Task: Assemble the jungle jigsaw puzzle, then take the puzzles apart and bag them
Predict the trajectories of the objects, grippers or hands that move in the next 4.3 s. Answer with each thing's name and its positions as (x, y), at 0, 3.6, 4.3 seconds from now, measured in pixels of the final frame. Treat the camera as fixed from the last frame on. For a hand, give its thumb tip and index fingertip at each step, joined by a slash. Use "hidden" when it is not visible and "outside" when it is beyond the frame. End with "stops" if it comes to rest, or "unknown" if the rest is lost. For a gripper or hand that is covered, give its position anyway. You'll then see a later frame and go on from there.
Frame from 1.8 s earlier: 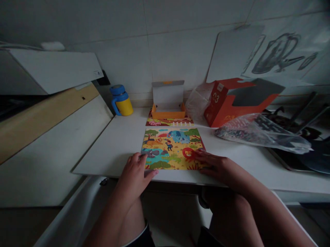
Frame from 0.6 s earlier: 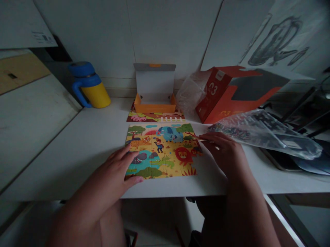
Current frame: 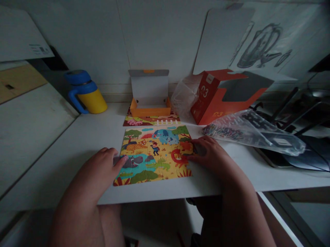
orange-topped stack of puzzle pieces: hidden (148, 149) (152, 156)
clear printed plastic bag: (253, 132) hidden (241, 136)
left hand: (124, 156)/(119, 160) (151, 153)/(151, 154) (154, 166)/(160, 150)

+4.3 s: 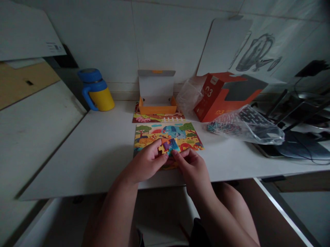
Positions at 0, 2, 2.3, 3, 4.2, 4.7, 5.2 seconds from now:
orange-topped stack of puzzle pieces: (167, 147) (168, 139) (166, 139) hidden (202, 149) (207, 145) (193, 151)
teal-topped stack of puzzle pieces: hidden hidden hidden hidden (142, 153) (143, 140) (148, 151)
clear printed plastic bag: (246, 126) hidden (234, 123) (247, 126) stops
left hand: (171, 154)/(174, 142) (168, 145)/(165, 138) (167, 144)/(164, 138) (158, 146)/(157, 143) (132, 169)/(141, 159) (136, 143)/(143, 129) (150, 168)/(162, 157)

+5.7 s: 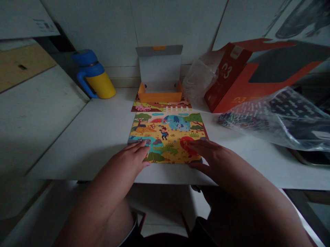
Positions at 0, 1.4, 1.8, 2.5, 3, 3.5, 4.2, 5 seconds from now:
jungle jigsaw puzzle: (167, 137) (167, 137) (167, 137) (167, 137) (167, 137) (168, 128) (168, 133) (168, 142)
orange-topped stack of puzzle pieces: (190, 148) (176, 151) (179, 153) (178, 146) (188, 130) (196, 117) (198, 121) (198, 123)
teal-topped stack of puzzle pieces: (145, 144) hidden hidden hidden hidden hidden (141, 120) (136, 124)
left hand: (147, 160)/(152, 150) (156, 150)/(164, 148) (160, 159)/(165, 149) (152, 150)/(165, 150) (135, 112)/(146, 108) (141, 121)/(149, 114) (144, 126)/(147, 118) (139, 134)/(141, 120)
right hand: (194, 161)/(187, 144) (175, 152)/(173, 148) (179, 161)/(174, 146) (185, 151)/(174, 147) (197, 112)/(194, 113) (191, 120)/(191, 115) (194, 127)/(190, 115) (195, 133)/(191, 120)

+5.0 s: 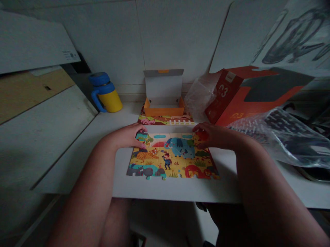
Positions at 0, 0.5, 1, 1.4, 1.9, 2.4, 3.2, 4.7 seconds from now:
jungle jigsaw puzzle: (173, 155) (173, 156) (173, 156) (173, 156) (172, 159) (170, 164) stops
orange-topped stack of puzzle pieces: (201, 137) (199, 138) (201, 136) (189, 138) (189, 139) (187, 141) (178, 140) (180, 130)
teal-topped stack of puzzle pieces: (142, 137) (143, 135) (144, 130) (150, 138) (151, 138) (152, 138) (162, 140) (162, 131)
left hand: (145, 147)/(146, 133) (147, 145)/(149, 133) (151, 136)/(151, 127) (155, 143)/(154, 134) (156, 148)/(153, 135) (157, 147)/(157, 134) (167, 148)/(165, 137) (165, 135)/(165, 131)
right hand: (199, 147)/(194, 133) (197, 144)/(190, 138) (197, 142)/(194, 131) (185, 146)/(179, 131) (185, 149)/(179, 134) (183, 147)/(177, 139) (175, 148)/(172, 134) (179, 135)/(174, 126)

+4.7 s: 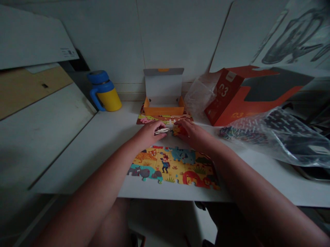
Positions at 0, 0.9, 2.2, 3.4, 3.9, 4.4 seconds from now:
orange-topped stack of puzzle pieces: (180, 130) (179, 128) (195, 128) stops
multicolored stack of puzzle pieces: hidden hidden (136, 151) (144, 146) (147, 151) (149, 151)
small bunch of puzzle pieces: hidden hidden (204, 158) (200, 153) (192, 154) (193, 154)
left hand: (165, 134)/(165, 130) (165, 123)/(168, 123) (137, 160)/(137, 149) (151, 151)/(147, 147) (154, 160)/(151, 148) (155, 161)/(152, 147)
right hand: (179, 134)/(174, 126) (177, 130)/(179, 124) (203, 167)/(206, 155) (193, 160)/(195, 156) (187, 162)/(190, 152) (188, 164)/(189, 150)

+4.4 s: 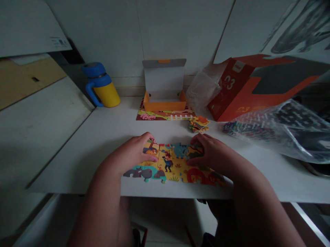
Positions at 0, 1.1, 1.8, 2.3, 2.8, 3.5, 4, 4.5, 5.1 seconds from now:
jungle jigsaw puzzle: (173, 163) (169, 157) (182, 159) stops
multicolored stack of puzzle pieces: (150, 148) (150, 146) (168, 142) (164, 148) (164, 144) (171, 146) (170, 145) (177, 144) (171, 129)
small bunch of puzzle pieces: (195, 150) (178, 166) (186, 146) (182, 149) (184, 145) (189, 134) (186, 145) hidden hidden
left hand: (156, 159)/(153, 144) (156, 152)/(154, 146) (168, 148)/(169, 144) (163, 155)/(165, 145) (166, 150)/(164, 146) (174, 152)/(173, 150) (167, 149)/(176, 148) (174, 152)/(178, 138) (169, 131)/(167, 125)
right hand: (191, 161)/(192, 147) (173, 174)/(171, 170) (181, 153)/(182, 147) (177, 159)/(178, 143) (180, 153)/(180, 141) (185, 139)/(187, 134) (180, 151)/(185, 143) (178, 151)/(183, 146) (194, 147)/(200, 142)

